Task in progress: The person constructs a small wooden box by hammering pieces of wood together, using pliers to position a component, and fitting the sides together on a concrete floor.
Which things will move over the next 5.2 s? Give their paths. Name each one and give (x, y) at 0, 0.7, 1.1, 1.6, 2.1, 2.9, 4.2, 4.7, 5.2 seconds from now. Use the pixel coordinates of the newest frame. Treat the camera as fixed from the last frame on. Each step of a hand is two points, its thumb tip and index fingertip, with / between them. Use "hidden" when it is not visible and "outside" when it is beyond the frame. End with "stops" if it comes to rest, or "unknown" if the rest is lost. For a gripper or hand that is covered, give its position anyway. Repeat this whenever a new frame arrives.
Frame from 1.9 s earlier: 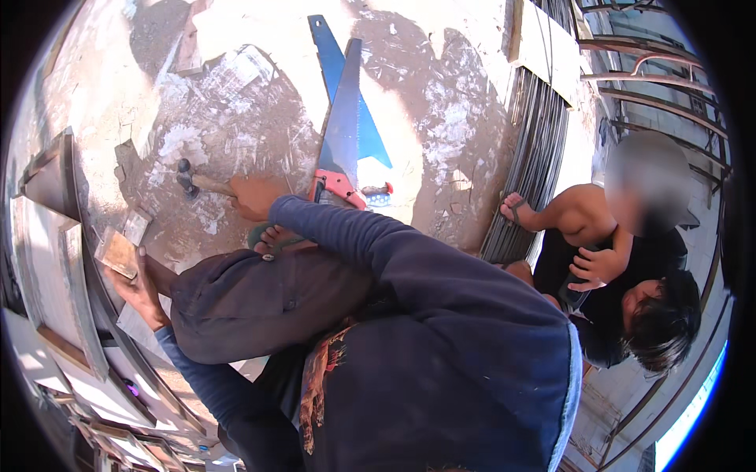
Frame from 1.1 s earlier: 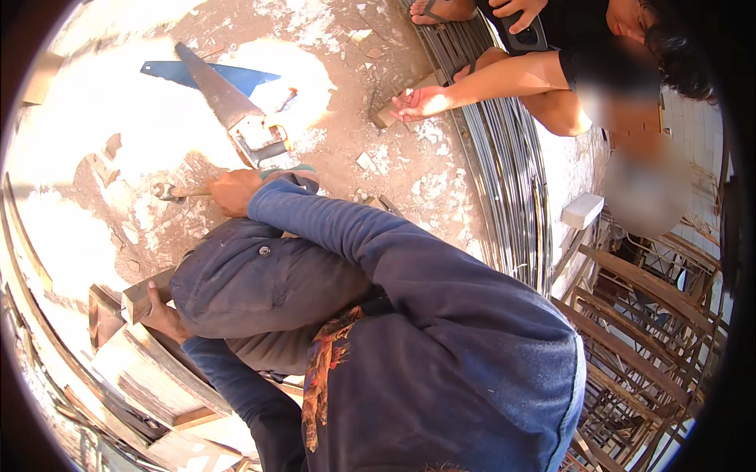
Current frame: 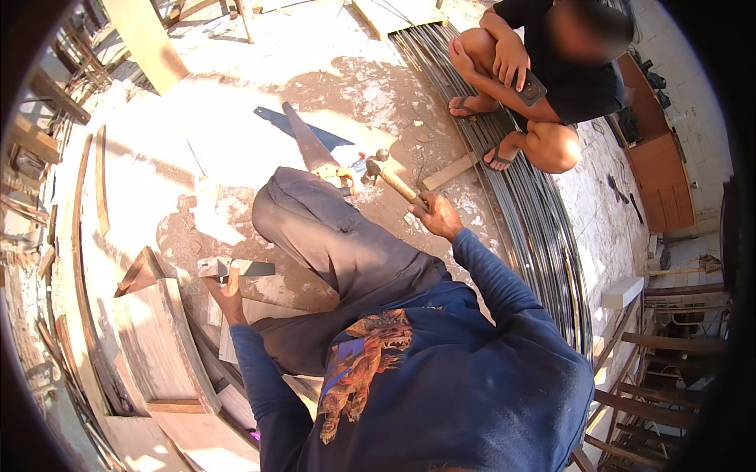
wooden-handled hammer: (396, 183) (384, 213) (391, 218) (436, 227) (422, 244) stops
wooden block with nails: (234, 269) (236, 267) (241, 257) (238, 234) (213, 218) (273, 394) (665, 186) (658, 184) (673, 200)
left hand: (234, 263)/(211, 258) (231, 261)/(206, 257) (245, 250)/(221, 240) (250, 218)/(227, 215) (229, 209)/(204, 202) (388, 283)/(358, 315) (652, 166)/(636, 172) (648, 180)/(636, 176) (663, 195)/(657, 198)
right hand: (410, 209)/(418, 203) (400, 226)/(406, 228) (409, 238)/(408, 227) (430, 209)/(433, 206) (334, 263)/(328, 198) (588, 273)/(580, 268) (666, 247)/(660, 250) (652, 228)/(649, 233) (632, 202)/(631, 204)

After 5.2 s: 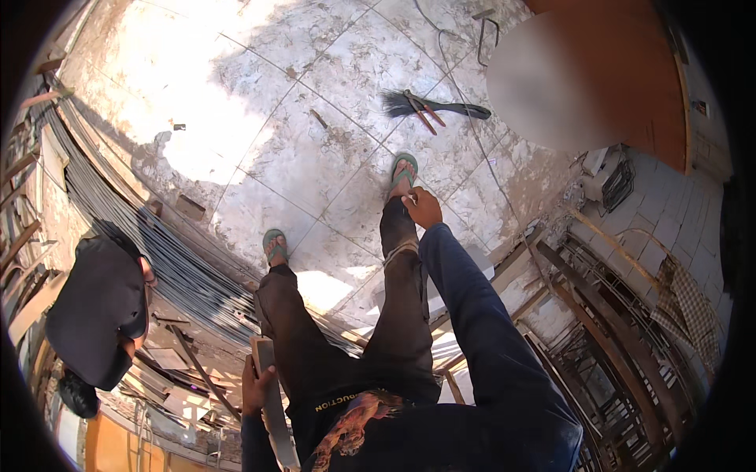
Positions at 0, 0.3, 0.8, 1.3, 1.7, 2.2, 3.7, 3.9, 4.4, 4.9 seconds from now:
wooden block with nails: (272, 399) (351, 367) (365, 361) (331, 395) (322, 423) (255, 438) (175, 438) (171, 434) (153, 396) (146, 368)
red-handled pincer pliers: (422, 110) (420, 107) (425, 114) (441, 164) (238, 269) (180, 405) (162, 444) (159, 440) (142, 399) (138, 366)
left hand: (273, 368)/(267, 360) (362, 363)/(337, 350) (374, 347)/(356, 340) (326, 389)/(310, 377) (304, 419)/(303, 410) (247, 437)/(249, 431) (167, 433)/(168, 428) (164, 430)/(164, 423) (175, 393)/(181, 386) (175, 354)/(180, 350)
right hand: (403, 198)/(411, 192) (433, 134)/(441, 115) (431, 124)/(441, 125) (450, 181)/(454, 174) (263, 273)/(250, 256) (185, 404)/(180, 395) (175, 445)/(171, 434) (173, 441)/(168, 431) (152, 401)/(147, 387) (146, 374)/(143, 359)

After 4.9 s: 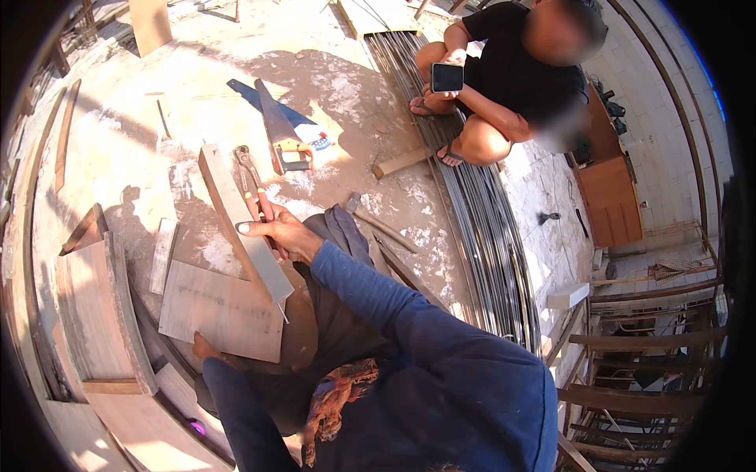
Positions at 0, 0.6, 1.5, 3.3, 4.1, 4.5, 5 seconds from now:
wooden block with nails: (246, 224) (252, 222) (265, 236) (282, 218) (264, 216) (220, 220) (212, 263)
red-handled pincer pliers: (253, 189) (265, 181) (276, 191) (301, 179) (291, 184) (306, 196) (329, 263)
thin rectangular plywood panel: (222, 310) (202, 311) (143, 411) hidden (143, 426) stops
left hand: (198, 328)/(207, 332) (173, 318)/(172, 314) (158, 413)/(161, 419) unknown
right hand: (245, 229)/(254, 205) (269, 226)/(265, 190) (276, 244)/(272, 205) (296, 231)/(290, 191) (283, 222)/(281, 210) (310, 218)/(295, 213) (362, 286)/(327, 265)

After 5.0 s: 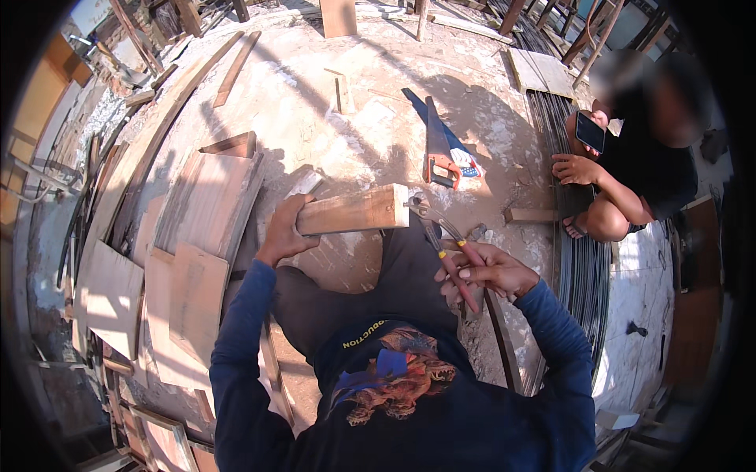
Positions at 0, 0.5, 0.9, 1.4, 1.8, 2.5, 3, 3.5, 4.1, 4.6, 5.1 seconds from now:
wooden block with nails: (348, 211) (320, 237) (316, 249) (312, 254) (327, 241) (322, 267) (301, 258) (294, 264) (305, 268) (313, 261) (361, 267)
red-handled pincer pliers: (446, 245) (434, 279) (432, 295) (419, 314) (429, 298) (432, 324) (430, 295) (425, 301) (422, 315) (424, 319) (439, 339)
left hand: (316, 240)/(311, 200) (291, 245)/(291, 210) (288, 251)/(292, 218) (285, 244)/(293, 220) (306, 237)/(313, 216) (305, 276)/(293, 233) (276, 250)/(273, 224) (279, 254)/(272, 225) (292, 257)/(280, 224) (293, 252)/(290, 220) (355, 252)/(346, 228)
right hand: (463, 274)/(443, 249) (463, 304)/(445, 296) (458, 314)/(437, 307) (432, 333)/(439, 344) (438, 314)/(445, 315) (443, 339)/(455, 338) (453, 306)/(444, 294) (451, 317)/(424, 314) (455, 332)/(421, 336) (450, 340)/(439, 356) (464, 365)/(455, 361)

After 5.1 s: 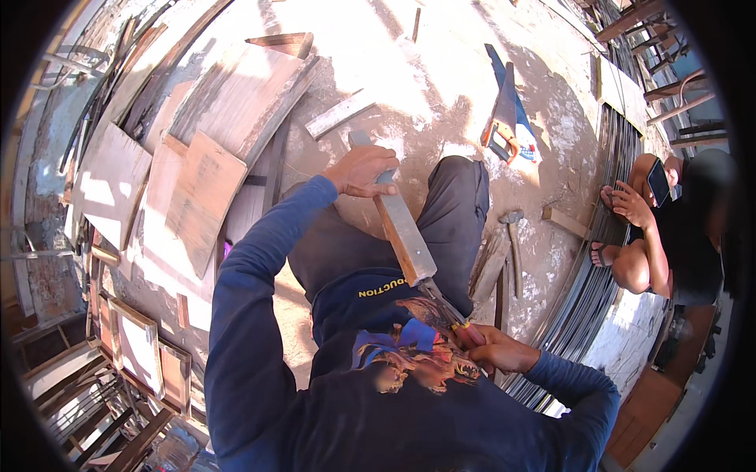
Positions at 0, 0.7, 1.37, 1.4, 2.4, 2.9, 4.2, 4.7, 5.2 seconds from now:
wooden block with nails: (395, 212) (390, 184) (420, 234) (420, 239) (419, 239) (423, 225) (423, 214) (430, 226) (422, 221)
red-handled pincer pliers: (452, 319) (460, 277) (488, 264) (488, 267) (469, 251) (475, 207) (488, 203) (496, 223) (472, 249)
left hand: (394, 194)/(391, 165) (389, 138)/(367, 150) (409, 205)/(402, 209) (410, 207)/(402, 214) (392, 198)/(402, 222) (402, 198)/(400, 215) (405, 193)/(403, 207) (412, 199)/(409, 214) (405, 196)/(401, 211)
right hand: (468, 355)/(460, 346) (474, 323)/(461, 311) (517, 280)/(488, 289) (516, 283)/(488, 293) (495, 286)/(487, 286) (495, 228)/(479, 230) (512, 205)/(501, 216) (504, 230)/(523, 245) (487, 279)/(474, 274)

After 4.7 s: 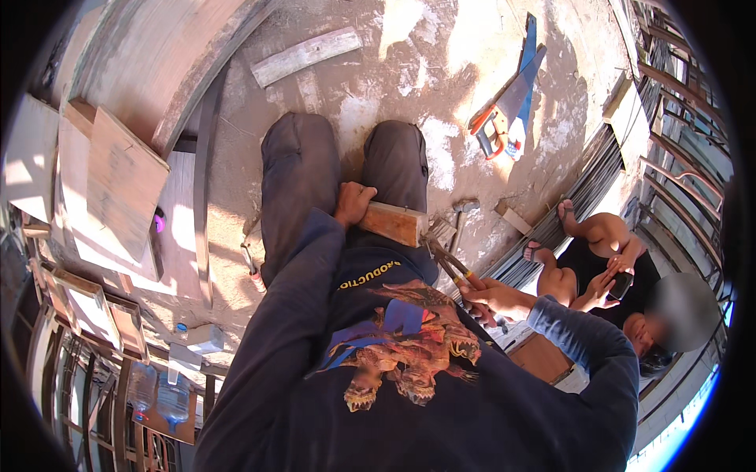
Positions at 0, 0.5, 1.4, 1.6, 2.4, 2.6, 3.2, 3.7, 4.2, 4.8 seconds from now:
wooden block with nails: (387, 222) (380, 210) (372, 213) (369, 207) (293, 148) (275, 162) (308, 148) (370, 176) (332, 167) (355, 160)
red-handled pincer pliers: (457, 274) (423, 260) (435, 256) (421, 259) (447, 178) (465, 181) (483, 193) (409, 180) (404, 183) (434, 192)
left hand: (376, 187)/(367, 197) (368, 180)/(358, 188) (363, 183)/(353, 192) (356, 178)/(350, 187) (254, 97)/(281, 145) (204, 137)/(237, 176) (281, 127)/(310, 128) (371, 195)/(354, 168) (343, 172)/(342, 146) (380, 167)/(359, 136)
right hand: (461, 289)/(471, 306) (429, 296)/(418, 284) (444, 282)/(449, 287) (424, 278)/(428, 275) (443, 182)/(428, 174) (459, 187)/(444, 180) (453, 211)/(451, 204) (394, 209)/(401, 197) (417, 190)/(385, 183) (432, 190)/(417, 186)

